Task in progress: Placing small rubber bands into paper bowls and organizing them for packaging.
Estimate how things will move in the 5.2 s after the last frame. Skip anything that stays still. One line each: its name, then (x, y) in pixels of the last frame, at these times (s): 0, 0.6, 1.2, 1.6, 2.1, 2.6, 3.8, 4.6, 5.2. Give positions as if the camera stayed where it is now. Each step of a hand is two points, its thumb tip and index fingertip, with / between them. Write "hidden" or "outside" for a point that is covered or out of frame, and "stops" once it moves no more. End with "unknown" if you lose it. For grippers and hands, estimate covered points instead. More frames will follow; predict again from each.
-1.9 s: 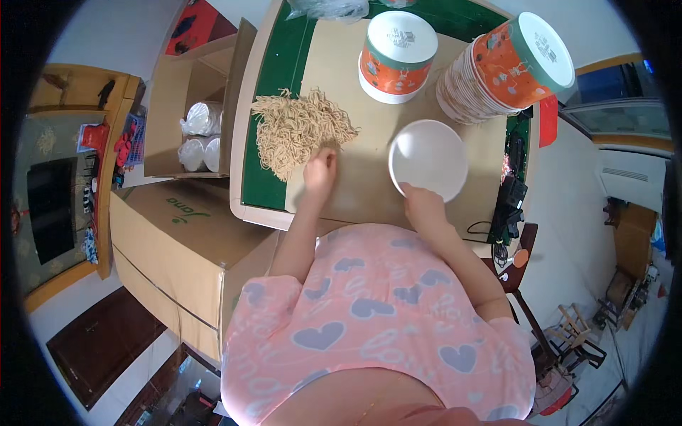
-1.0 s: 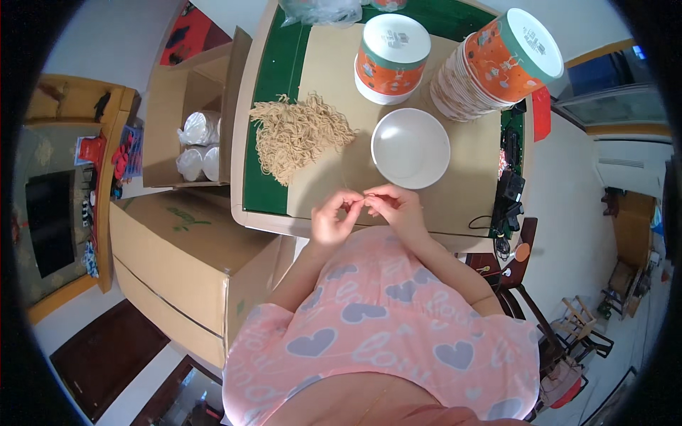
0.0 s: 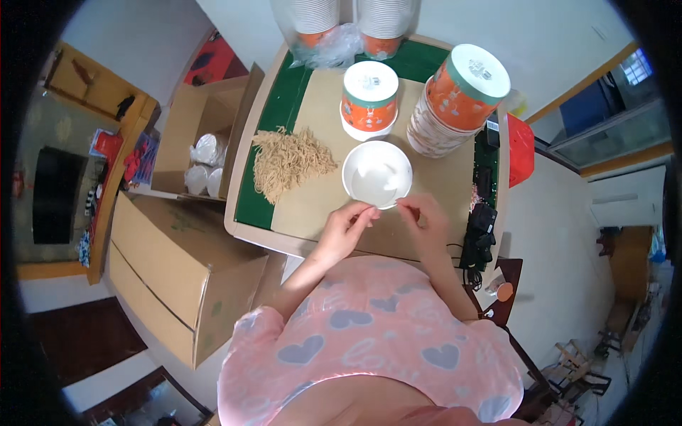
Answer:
paper bowl with white interior: (377, 175) (377, 175) (377, 175) (377, 176) (377, 178) (375, 180) (373, 180) (374, 182) (367, 189)
thin tan string: (388, 207) (390, 203) (403, 188) (410, 182) (410, 206) (410, 206) (405, 194) (398, 202) (381, 219)
left hand: (371, 212)/(376, 212) (387, 206)/(389, 208) (398, 187)/(397, 185) (404, 182)/(403, 177) (405, 179)/(406, 173) (405, 183)/(404, 183) (396, 183)/(399, 187) (402, 187)/(402, 194) (397, 200)/(397, 200)
right hand: (401, 209)/(402, 203) (396, 206)/(397, 202) (406, 194)/(408, 192) (417, 181)/(417, 180) (416, 181)/(415, 179) (413, 187)/(412, 185) (406, 192)/(410, 175) (401, 199)/(401, 194) (404, 197)/(406, 194)

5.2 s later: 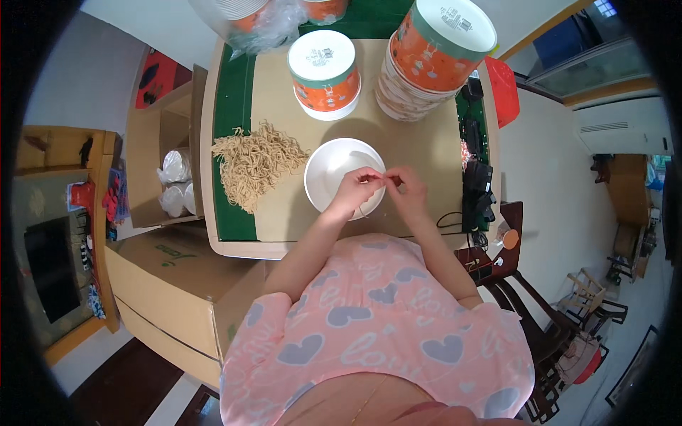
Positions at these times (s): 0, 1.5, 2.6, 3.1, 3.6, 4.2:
paper bowl with white interior: (345, 178) (335, 189) stops
left hand: (381, 182)/(381, 182) (367, 195)/(365, 192) (358, 193)/(358, 195) stops
right hand: (388, 178)/(390, 174) (376, 193)/(378, 173) (370, 200)/(372, 194) stops

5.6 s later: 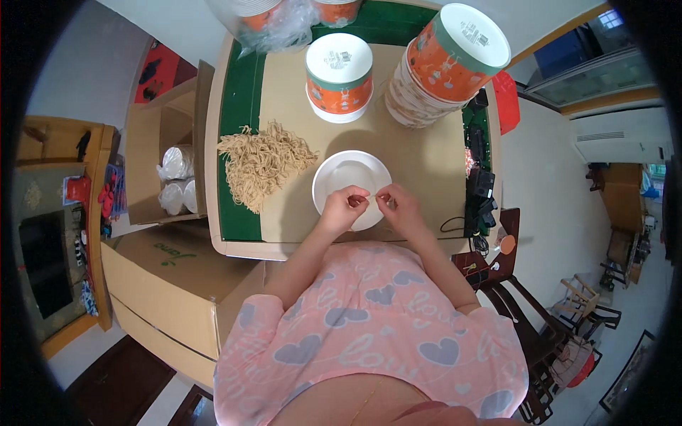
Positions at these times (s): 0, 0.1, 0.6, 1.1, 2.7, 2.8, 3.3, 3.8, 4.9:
paper bowl with white interior: (352, 190) (352, 190) (351, 191) (353, 192) (347, 194) (349, 195) (347, 194) (360, 179) (354, 155)
thin tan string: (373, 197) (373, 197) (371, 198) (369, 202) (368, 197) (374, 201) (377, 209) (355, 175) (353, 179)
left hand: (367, 201)/(366, 196) (367, 203)/(367, 197) (367, 202)/(366, 196) (360, 197)/(359, 197) (370, 199)/(368, 196) (368, 200)/(365, 199) (371, 221)/(369, 222) (323, 206)/(324, 204) (358, 196)/(360, 195)
right hand: (379, 201)/(381, 197) (379, 200)/(380, 196) (377, 202)/(378, 198) (380, 202)/(381, 200) (379, 204)/(381, 196) (382, 204)/(383, 198) (387, 206)/(388, 202) (388, 150)/(387, 146) (390, 182)/(388, 166)

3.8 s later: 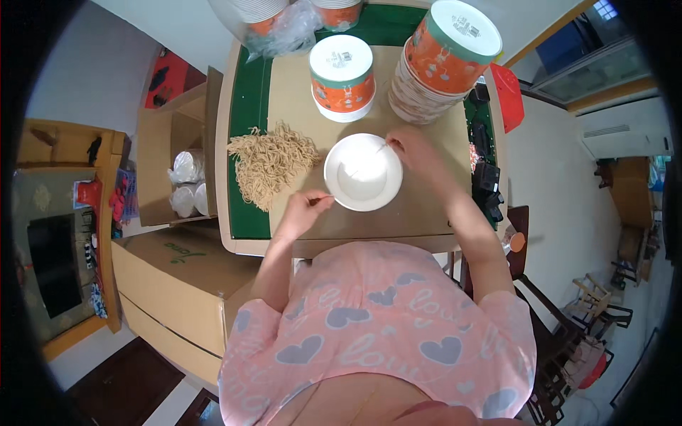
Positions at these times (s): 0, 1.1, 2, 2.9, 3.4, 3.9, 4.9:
paper bowl with white interior: (363, 171) (355, 146) stops
thin tan string: (360, 170) (358, 174) (373, 188) (359, 177) (353, 172) (352, 165) (349, 159)
left hand: (330, 201)/(331, 200) (364, 192)/(366, 191) (346, 210)/(345, 209) (370, 183)/(371, 198) (381, 190)/(380, 199) (387, 180)/(387, 178) (389, 177)/(389, 173)
right hand: (392, 146)/(391, 142) (394, 176)/(392, 161) (391, 215)/(384, 188) (386, 199)/(387, 198) (385, 196)/(386, 193) (399, 186)/(399, 185) (402, 181)/(400, 178)

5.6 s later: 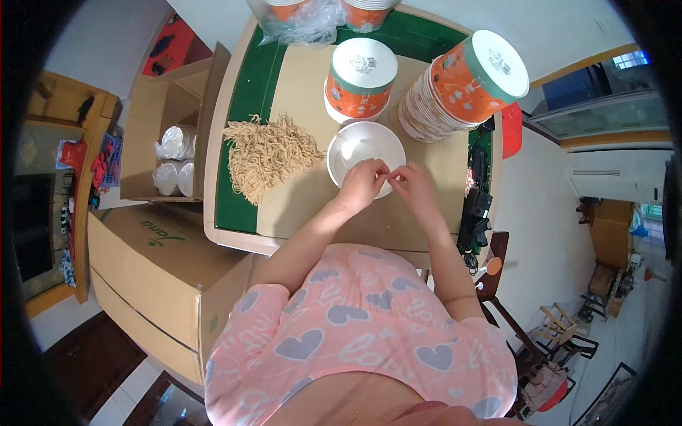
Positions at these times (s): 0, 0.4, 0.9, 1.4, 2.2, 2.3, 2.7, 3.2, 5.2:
paper bowl with white interior: (365, 161) (366, 161) (360, 168) (361, 173) (361, 173) (360, 174) (360, 173) (361, 173) (346, 185)
thin tan string: (347, 162) (350, 172) (345, 180) (337, 174) (338, 180) (337, 181) (337, 181) (334, 185) (311, 205)
left hand: (384, 179)/(384, 172) (360, 201)/(366, 188) (340, 208)/(351, 197) (367, 190)/(370, 168) (384, 196)/(382, 192) (384, 196)/(382, 192) (384, 195)/(382, 192) (375, 204)/(373, 195) (378, 194)/(378, 192)
right hand: (393, 181)/(394, 175) (389, 179)/(391, 176) (386, 184)/(388, 182) (387, 190)/(387, 188) (396, 191)/(394, 180) (395, 191)/(394, 183) (395, 188)/(399, 190) (390, 194)/(391, 192) (386, 202)/(382, 191)

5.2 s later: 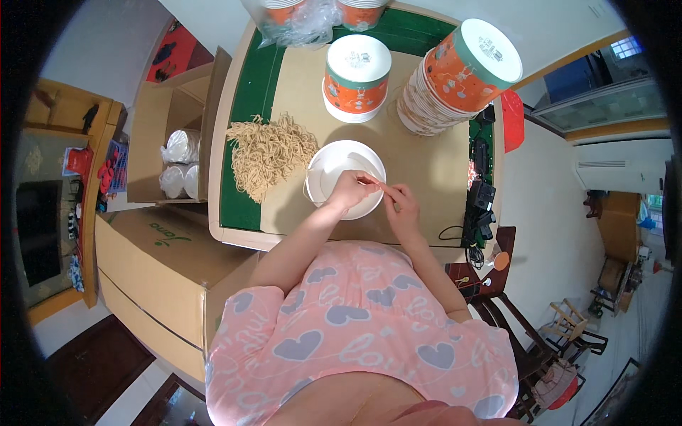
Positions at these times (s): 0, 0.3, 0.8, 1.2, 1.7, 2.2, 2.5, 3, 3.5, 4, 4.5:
left hand: (379, 188)/(379, 186) (376, 190)/(377, 188) (373, 188)/(376, 188) (369, 186)/(371, 187) (375, 190)/(373, 190) (375, 188)/(376, 185) (367, 187)/(367, 185) (372, 190)/(372, 185) (369, 190)/(368, 187) stops
right hand: (388, 195)/(383, 184) (383, 189)/(384, 184) (381, 187)/(384, 185) (382, 191)/(383, 185) (382, 191)/(384, 187) (382, 190)/(386, 186) (379, 194)/(383, 187) stops

